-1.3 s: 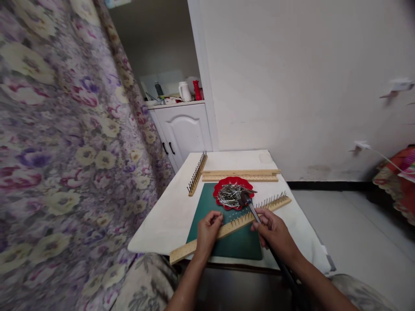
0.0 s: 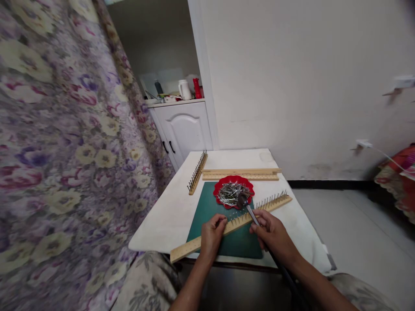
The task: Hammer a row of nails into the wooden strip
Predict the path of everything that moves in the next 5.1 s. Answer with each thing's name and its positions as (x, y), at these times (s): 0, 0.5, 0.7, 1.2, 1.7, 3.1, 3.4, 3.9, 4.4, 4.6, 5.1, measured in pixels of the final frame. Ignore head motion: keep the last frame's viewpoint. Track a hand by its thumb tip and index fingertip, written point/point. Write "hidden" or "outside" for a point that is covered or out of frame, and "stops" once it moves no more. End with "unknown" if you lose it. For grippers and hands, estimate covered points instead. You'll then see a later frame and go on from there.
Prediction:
claw hammer with black handle: (263, 236) (260, 238) (253, 243) (252, 246) (252, 246) (265, 228) (265, 228) (266, 230) (265, 233) (265, 233) (264, 236)
steel nail: hidden hidden hidden hidden hidden hidden (231, 193) (219, 198) (225, 223) stops
left hand: (226, 220)/(227, 222) (226, 220)/(228, 222) (226, 221)/(228, 224) (226, 222)/(228, 225) (226, 222)/(228, 226) (231, 199)/(232, 201) (231, 198)/(233, 200) (219, 197)/(221, 198) (225, 224)/(226, 226) stops
right hand: (252, 224)/(250, 215) (249, 227)/(246, 217) (243, 236)/(238, 224) (242, 240)/(234, 227) (241, 240)/(234, 227) (255, 214)/(253, 206) (255, 214)/(253, 207) (255, 217)/(252, 208) (253, 220)/(251, 211) stops

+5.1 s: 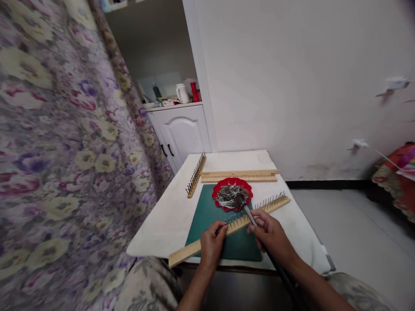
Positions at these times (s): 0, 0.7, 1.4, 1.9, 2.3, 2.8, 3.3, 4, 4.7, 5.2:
claw hammer with black handle: (261, 238) (256, 251) (256, 252) (256, 251) (257, 249) (255, 252) (254, 252) (275, 235) (274, 228) (270, 227)
left hand: (226, 226)/(228, 228) (226, 227)/(227, 232) (226, 227)/(227, 233) (226, 227)/(226, 233) (227, 227)/(228, 232) (227, 228)/(227, 235) (226, 227)/(227, 235) (215, 242)/(215, 233) (218, 230)/(219, 225) (223, 198)/(224, 200)
right hand: (249, 225)/(247, 215) (244, 246)/(237, 233) (246, 249)/(236, 234) (246, 247)/(236, 232) (245, 243)/(238, 230) (245, 248)/(235, 234) (244, 247)/(235, 234) (261, 215)/(258, 206) (262, 210)/(260, 201) (257, 210)/(255, 201)

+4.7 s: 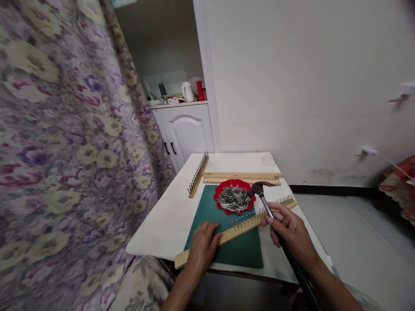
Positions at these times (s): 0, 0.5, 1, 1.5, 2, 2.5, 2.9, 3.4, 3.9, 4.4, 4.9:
claw hammer with black handle: (280, 236) (275, 234) (271, 234) (266, 236) (262, 241) (262, 246) (265, 242) (265, 243) (265, 242) (257, 254) (257, 255)
steel nail: hidden hidden (225, 194) (229, 197) (240, 221) (242, 236) (219, 229) (229, 227) stops
left hand: (219, 233)/(220, 228) (225, 199)/(226, 202) (225, 197)/(226, 198) (230, 195)/(230, 198) (237, 216)/(235, 218) (240, 239)/(245, 240) (223, 229)/(221, 230) (229, 226)/(230, 228) stops
right hand: (268, 216)/(265, 206) (263, 216)/(260, 206) (260, 217)/(258, 208) (251, 219)/(254, 206) (248, 225)/(250, 211) (247, 232)/(246, 215) (251, 226)/(250, 212) (251, 229)/(251, 213) (251, 229)/(250, 214) (246, 247)/(239, 230) (246, 249)/(237, 232)

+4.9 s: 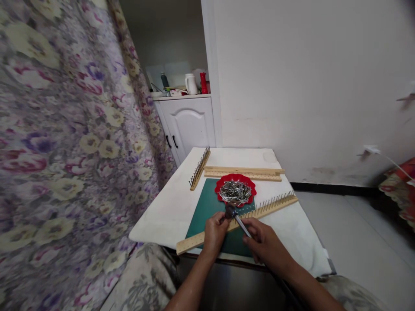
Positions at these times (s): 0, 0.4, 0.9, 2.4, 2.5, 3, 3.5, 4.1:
claw hammer with black handle: (256, 244) (256, 244) (258, 242) (266, 231) (265, 231) (267, 232) (267, 233) (260, 243)
steel nail: hidden hidden hidden (229, 190) (228, 191) (227, 221) (231, 223) (231, 223)
left hand: (229, 218)/(230, 222) (228, 218)/(230, 221) (228, 218)/(230, 220) (230, 196)/(229, 199) (229, 194)/(230, 197) (226, 221)/(226, 223) (230, 222)/(231, 225) (230, 222)/(231, 226)
right hand: (245, 239)/(238, 222) (246, 238)/(237, 222) (246, 234)/(240, 220) (255, 216)/(253, 206) (255, 216)/(253, 206) (255, 219)/(253, 208) (255, 220)/(252, 209) (249, 236)/(244, 223)

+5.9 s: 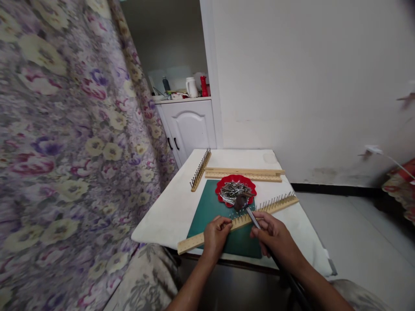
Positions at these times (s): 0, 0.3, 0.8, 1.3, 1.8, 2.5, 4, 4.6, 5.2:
claw hammer with black handle: (265, 239) (260, 241) (258, 247) (266, 233) (265, 229) (266, 230) (262, 237) (252, 244) (252, 244)
steel nail: hidden hidden hidden hidden hidden (228, 194) (227, 220) stops
left hand: (230, 224)/(232, 225) (231, 224)/(232, 228) (230, 223)/(229, 230) (226, 223)/(229, 226) (227, 201)/(229, 202) (228, 199)/(229, 201) (226, 218)/(227, 220) stops
right hand: (252, 228)/(250, 216) (249, 235)/(244, 223) (248, 243)/(239, 229) (254, 220)/(252, 210) (254, 216)/(252, 207) (255, 216)/(253, 208) (250, 224)/(247, 214) (241, 238)/(236, 225) (241, 238)/(235, 225)

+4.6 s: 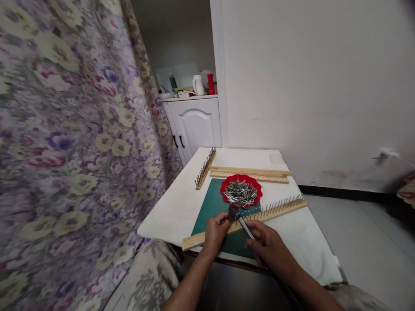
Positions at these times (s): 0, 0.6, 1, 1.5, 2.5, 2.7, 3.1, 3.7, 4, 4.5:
claw hammer with black handle: (259, 246) (259, 246) (259, 246) (268, 240) (273, 233) (273, 233) (271, 235) (270, 235) (268, 238) (273, 236)
steel nail: hidden hidden hidden hidden hidden (233, 190) (234, 197) (245, 218) (251, 227) (229, 224)
left hand: (231, 219)/(233, 221) (232, 220)/(233, 222) (231, 220)/(233, 222) (231, 221)/(232, 220) (232, 197)/(234, 199) (232, 196)/(234, 198) (236, 198)/(236, 199) (251, 220)/(247, 221) (248, 230)/(250, 234) (230, 223)/(229, 226)
right hand: (247, 239)/(242, 226) (247, 239)/(242, 226) (247, 238)/(242, 225) (255, 226)/(252, 215) (261, 218)/(258, 208) (261, 218)/(259, 208) (257, 218)/(258, 206) (257, 220)/(259, 206) (255, 225)/(255, 209) (259, 221)/(258, 209)

